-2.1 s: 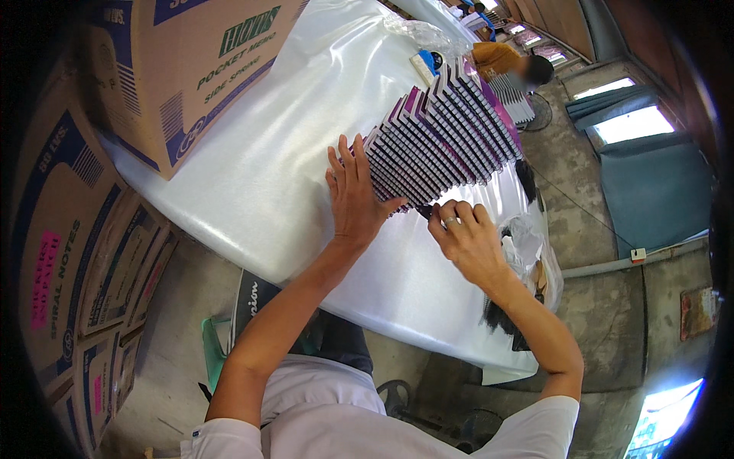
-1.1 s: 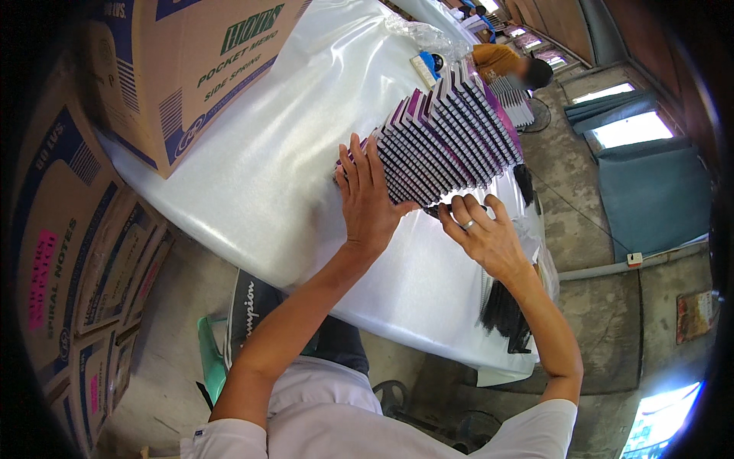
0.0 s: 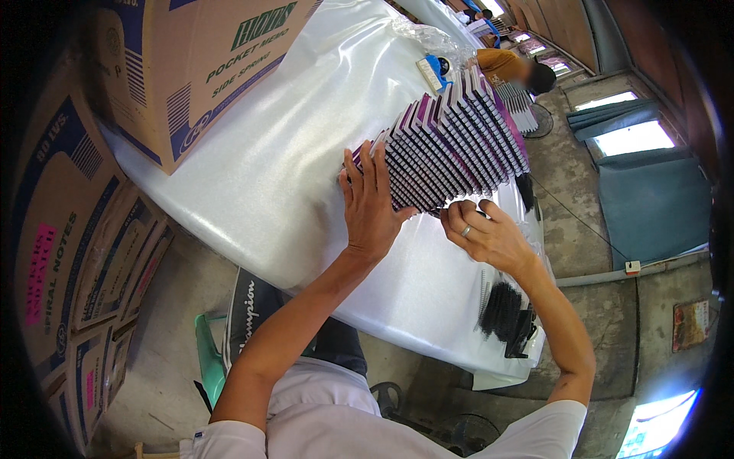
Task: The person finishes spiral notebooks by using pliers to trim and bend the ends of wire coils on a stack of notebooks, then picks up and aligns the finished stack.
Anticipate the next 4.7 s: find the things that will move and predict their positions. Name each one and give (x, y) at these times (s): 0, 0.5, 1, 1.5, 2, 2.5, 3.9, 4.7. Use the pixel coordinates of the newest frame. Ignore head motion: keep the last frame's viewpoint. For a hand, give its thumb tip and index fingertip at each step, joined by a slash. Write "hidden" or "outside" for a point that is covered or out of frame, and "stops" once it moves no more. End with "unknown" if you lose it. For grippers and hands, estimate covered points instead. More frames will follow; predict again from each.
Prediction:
blue-handled pliers: (447, 213) (449, 216) (450, 219) (443, 224) (454, 214) (461, 208) (473, 204) (484, 202)
right hand: (463, 228)/(449, 215) (449, 231)/(451, 230) (473, 231)/(460, 212) (454, 243)/(461, 223) (472, 231)/(466, 213) (482, 222)/(470, 206) (500, 220)/(486, 197) (510, 220)/(496, 193)

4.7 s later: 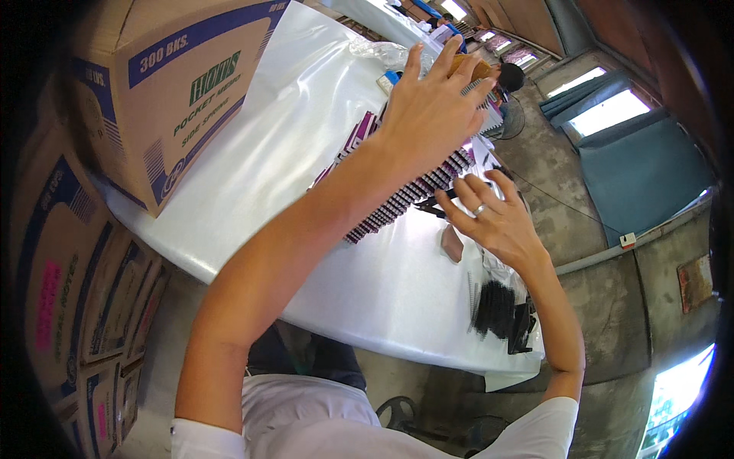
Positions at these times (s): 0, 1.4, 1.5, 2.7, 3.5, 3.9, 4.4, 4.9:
blue-handled pliers: (438, 204) (439, 206) (447, 202) (451, 204) (461, 202) (471, 190) (471, 194) (467, 190)
left hand: (482, 121)/(485, 80) (449, 123)/(447, 119) stops
right hand: (468, 216)/(448, 193) (462, 224)/(455, 200) (467, 213)/(458, 189) (468, 226)/(465, 206) (474, 227)/(476, 202) (496, 193)/(476, 178) (487, 209)/(487, 182) (487, 206)/(483, 186)

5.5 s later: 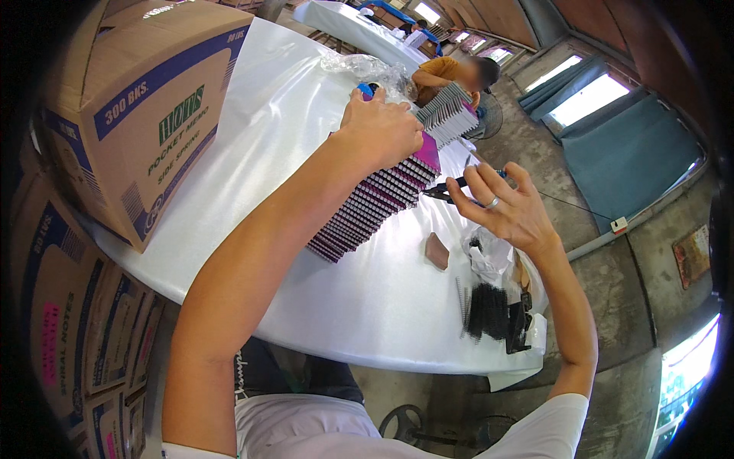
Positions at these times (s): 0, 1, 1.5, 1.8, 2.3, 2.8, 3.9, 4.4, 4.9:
blue-handled pliers: (448, 190) (447, 185) (452, 186) (460, 181) (456, 181) (407, 284) (402, 300) stops
stack of purple spiral notebooks: (376, 193) (376, 193) (376, 193) (376, 193) (376, 193) (376, 193) (339, 180) (320, 177) (333, 167)
left hand: (412, 133)/(412, 130) (407, 132)/(406, 128) (411, 134)/(413, 130) (410, 134)/(411, 130) (409, 135)/(409, 129) (393, 66)/(391, 59) (286, 177)/(297, 188) (275, 174)/(286, 181) (281, 172)/(292, 180)
right hand: (474, 197)/(460, 186) (463, 205)/(463, 172) (476, 203)/(473, 189) (487, 191)/(478, 168) (477, 199)/(473, 187) (400, 296)/(410, 283) (377, 222)/(344, 209) (356, 256)/(335, 253) (348, 244)/(324, 241)

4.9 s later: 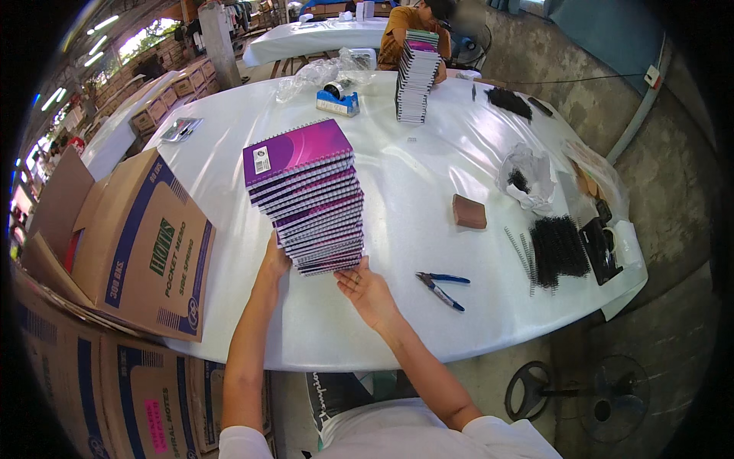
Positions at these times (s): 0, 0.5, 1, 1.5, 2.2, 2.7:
stack of purple spiral notebooks: (310, 197) (332, 176) (332, 176) (378, 137) (391, 134) (391, 124)
left hand: (283, 220)/(299, 220) (304, 224)/(320, 222) (319, 199)/(333, 199) (352, 153)/(368, 156) (356, 143)/(364, 148) (333, 100)/(334, 107)
right hand: (363, 257)/(342, 263) (383, 198)/(360, 209) (383, 195)/(355, 204) (410, 155)/(386, 165) (425, 142)/(399, 156) (457, 103)/(431, 114)

